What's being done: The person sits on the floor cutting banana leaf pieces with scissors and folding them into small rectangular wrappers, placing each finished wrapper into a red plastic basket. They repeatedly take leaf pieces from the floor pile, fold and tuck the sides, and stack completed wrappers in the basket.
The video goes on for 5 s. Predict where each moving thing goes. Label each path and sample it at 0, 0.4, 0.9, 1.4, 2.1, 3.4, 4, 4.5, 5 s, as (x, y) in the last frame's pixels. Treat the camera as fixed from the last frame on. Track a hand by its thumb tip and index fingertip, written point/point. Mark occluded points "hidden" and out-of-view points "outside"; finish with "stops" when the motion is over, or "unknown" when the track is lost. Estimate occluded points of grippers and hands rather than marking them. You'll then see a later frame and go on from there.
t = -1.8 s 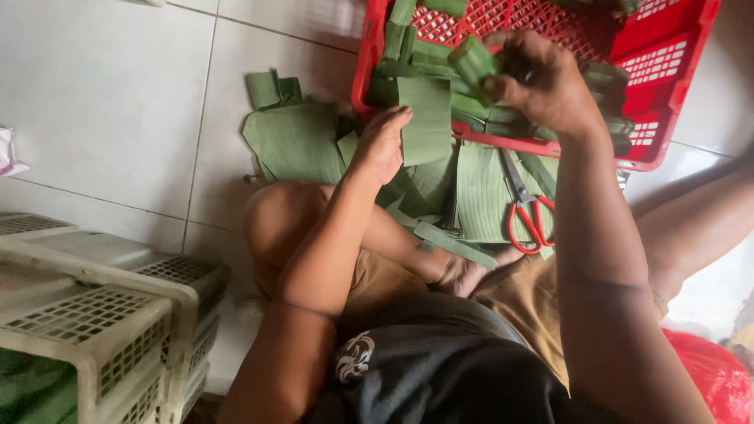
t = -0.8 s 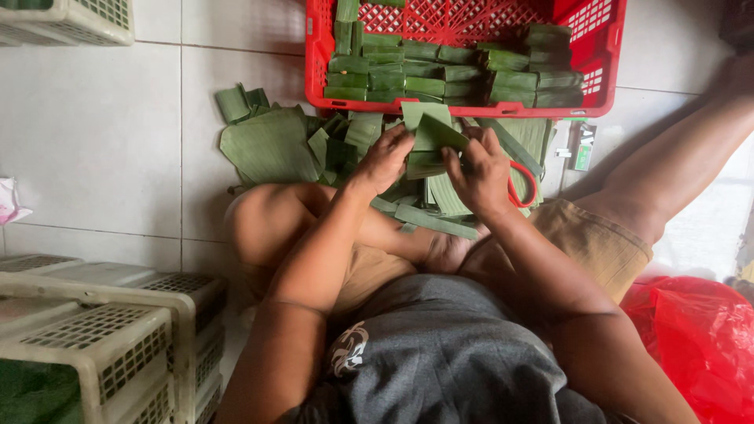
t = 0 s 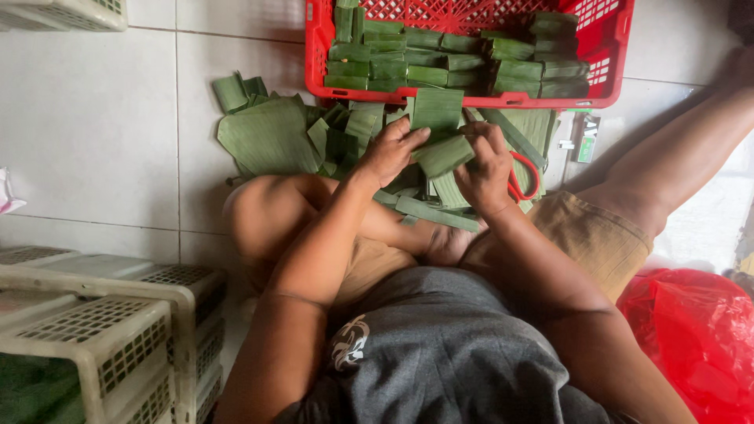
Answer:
rectangular banana leaf strip: (438, 130) (440, 122) (443, 131) (443, 146) (479, 139) (467, 152) (446, 167) hidden hidden
small banana leaf roll: (441, 146) (439, 137) (438, 138) (443, 150) (479, 139) (467, 152) (446, 165) hidden hidden
large banana leaf wrapper sheet: (451, 188) (451, 188) (451, 188) (451, 188) (450, 158) (449, 158) (439, 165) (439, 198) (429, 176)
small dark green stapler: hidden hidden hidden hidden (503, 153) (489, 179) (472, 204) (470, 201) (454, 216)
left hand: (426, 127)/(432, 123) (433, 132)/(442, 124) (415, 126)/(431, 118) (444, 148)/(445, 136) (426, 165)/(424, 171) (427, 141)/(419, 153) (421, 164)/(436, 157) (439, 202)/(439, 183) (430, 197)/(427, 176)
right hand: (456, 154)/(463, 138) (463, 130)/(473, 111) (440, 156)/(456, 135) (450, 154)/(458, 134) (477, 148)/(485, 148) (474, 152)/(473, 145) (457, 175)/(465, 161) (447, 194)/(439, 186) (445, 212)/(438, 174)

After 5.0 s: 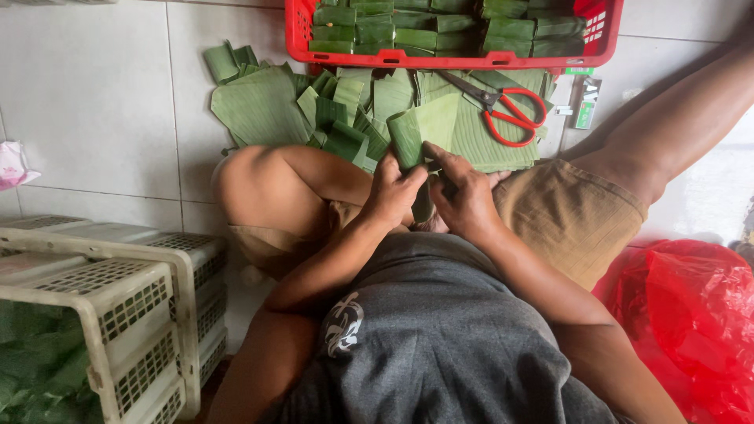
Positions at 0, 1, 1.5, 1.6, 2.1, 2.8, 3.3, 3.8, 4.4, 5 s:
large banana leaf wrapper sheet: (415, 144) (433, 199) (435, 216) (434, 226) (440, 222) (435, 226) (423, 210) (404, 220) (400, 224) (416, 186)
small dark green stapler: (445, 185) (461, 202) (468, 210) (467, 221) hidden hidden (451, 220) (449, 194) (443, 192) (479, 158)
left hand: (425, 167)/(423, 146) (441, 188)/(433, 147) (430, 175)/(435, 170) (429, 185)/(431, 177) (430, 177)/(436, 173) (438, 183)/(431, 182) (423, 164)/(431, 173) (430, 178)/(427, 177) (435, 182)/(428, 181) (407, 149)/(432, 144)
right hand: (437, 181)/(429, 144) (450, 173)/(451, 160) (451, 173)/(449, 174) (451, 176)/(454, 173) (454, 187)/(454, 182) (448, 183)/(452, 178) (453, 193)/(442, 181) (437, 210)/(448, 174) (434, 207)/(443, 183) (461, 162)/(464, 127)

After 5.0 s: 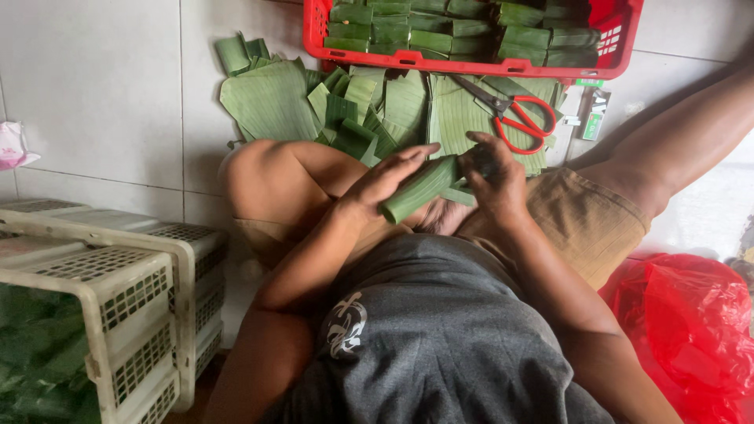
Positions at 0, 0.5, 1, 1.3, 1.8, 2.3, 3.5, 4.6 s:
large banana leaf wrapper sheet: (422, 190) (434, 169) (440, 223) (434, 234) (439, 233) (437, 227) (417, 235) hidden
small dark green stapler: (485, 165) (483, 205) (481, 193) (481, 195) (483, 199) (484, 204) (442, 217) (501, 162)
left hand: (415, 153)/(439, 148) (445, 177)/(433, 134) (433, 191)/(444, 178) (424, 213)/(428, 206) (442, 224)/(434, 195) (439, 194)/(444, 200) (431, 200)/(432, 200) outside
right hand: (467, 168)/(471, 134) (464, 202)/(470, 192) (459, 192)/(460, 185) (444, 205)/(440, 197) (453, 218)/(451, 208) (461, 198)/(459, 200) (435, 226)/(447, 205) (509, 152)/(497, 145)

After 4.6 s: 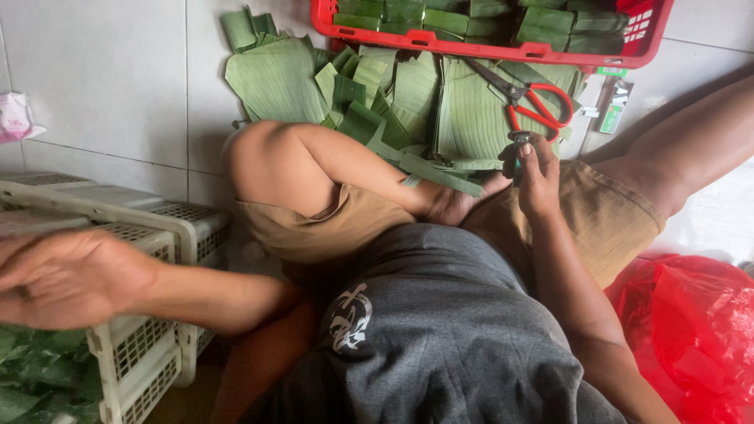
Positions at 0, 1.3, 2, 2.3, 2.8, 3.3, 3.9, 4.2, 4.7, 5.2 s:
small dark green stapler: (516, 154) (453, 106) (461, 117) (486, 112) (480, 135) (481, 103) (494, 132) (502, 148) hidden hidden
dark green banana leaf piece: hidden (415, 125) (421, 119) (437, 112) (437, 113) (450, 93) (460, 139) hidden hidden hidden
pale banana leaf strips: (412, 94) (412, 94) (425, 76) (429, 73) (434, 74) (418, 79) (421, 100) (417, 90) (446, 106) (456, 102)
left hand: outside (394, 98)/(372, 117) (407, 75)/(404, 62) (406, 77)/(405, 62) (420, 90)/(417, 70) (413, 78)/(407, 92) (418, 98)/(413, 112) (407, 82)/(402, 101) (403, 88)/(443, 88) (440, 95)/(455, 78)
right hand: (526, 144)/(513, 136) (427, 107)/(432, 103) (448, 109)/(453, 110) (467, 104)/(469, 103) (467, 97)/(470, 101) (466, 91)/(469, 89) (456, 170)/(447, 163) (492, 140)/(493, 137) (460, 156)/(460, 147) (571, 80)/(560, 67)

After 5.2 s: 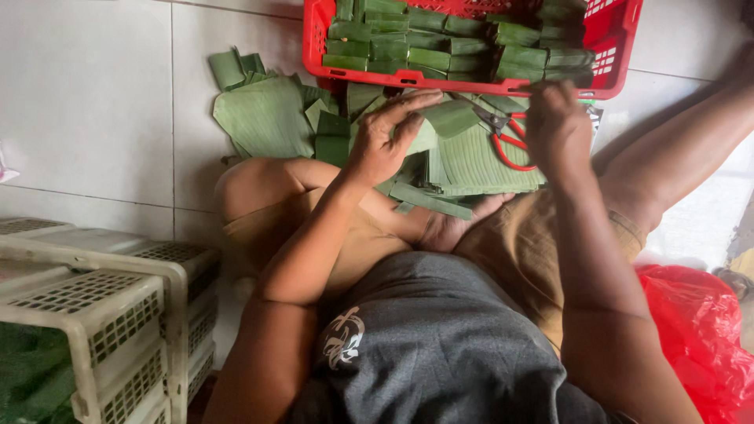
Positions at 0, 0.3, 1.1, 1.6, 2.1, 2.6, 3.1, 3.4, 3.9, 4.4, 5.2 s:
small dark green stapler: hidden hidden hidden hidden hidden hidden hidden hidden (509, 169) (504, 169) (464, 183)
pale banana leaf strips: (431, 125) (422, 115) (441, 133) (445, 101) (466, 96) (456, 96) (466, 118) (451, 132) (496, 129) (496, 130) hidden
small banana leaf roll: (518, 73) (515, 78) (445, 118) (445, 111) (459, 119) (445, 129) (459, 126) (450, 136) (495, 130) (497, 131) hidden
large banana leaf wrapper sheet: (477, 158) (477, 158) (477, 158) (477, 158) (477, 158) (477, 158) (477, 158) (477, 158) (459, 150) (466, 149) (479, 168)
left hand: (416, 118)/(429, 102) (404, 98)/(413, 82) (416, 99)/(438, 98) (429, 97)/(441, 90) (445, 116)/(460, 106) (446, 116)/(455, 109) (449, 118)/(462, 105) (457, 134)/(458, 123) (439, 150)/(434, 160) (444, 136)/(441, 142) (429, 162)/(431, 146)
right hand: (536, 102)/(525, 90) (528, 71)/(523, 57) (459, 131)/(461, 105) (471, 143)/(475, 122) (486, 109)/(492, 105) (459, 145)/(463, 129) (478, 127)/(480, 124) (462, 148)/(475, 116) (496, 135)/(502, 123) (507, 129)/(508, 119) (439, 166)/(443, 149)

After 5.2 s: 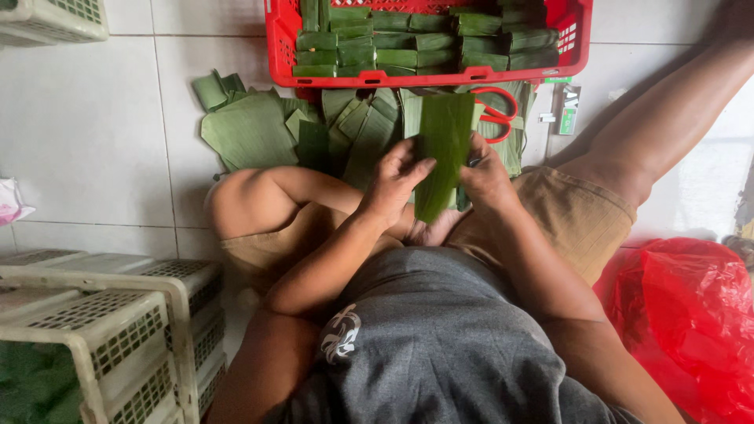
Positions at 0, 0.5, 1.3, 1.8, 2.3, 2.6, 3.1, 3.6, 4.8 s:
small dark green stapler: (469, 177) (461, 175) (449, 191) (446, 179) hidden hidden hidden hidden (436, 216)
large banana leaf wrapper sheet: (442, 151) (411, 161) (410, 181) (413, 197) (418, 210) (415, 220) (418, 224) (420, 233) (389, 239)
left hand: (431, 159)/(431, 143) (416, 173)/(417, 154) (419, 181)/(412, 155) (426, 196)/(421, 162) (427, 175)/(423, 165) (411, 178)/(415, 170) (413, 182)/(416, 176) (431, 196)/(423, 186) (418, 194)/(416, 195)
right hand: (442, 162)/(444, 144) (449, 167)/(445, 149) (425, 190)/(431, 175) (441, 182)/(446, 173) (428, 175)/(430, 166) (432, 171)/(436, 171) (433, 194)/(434, 184) (440, 196)/(443, 187) (427, 237)/(430, 196)

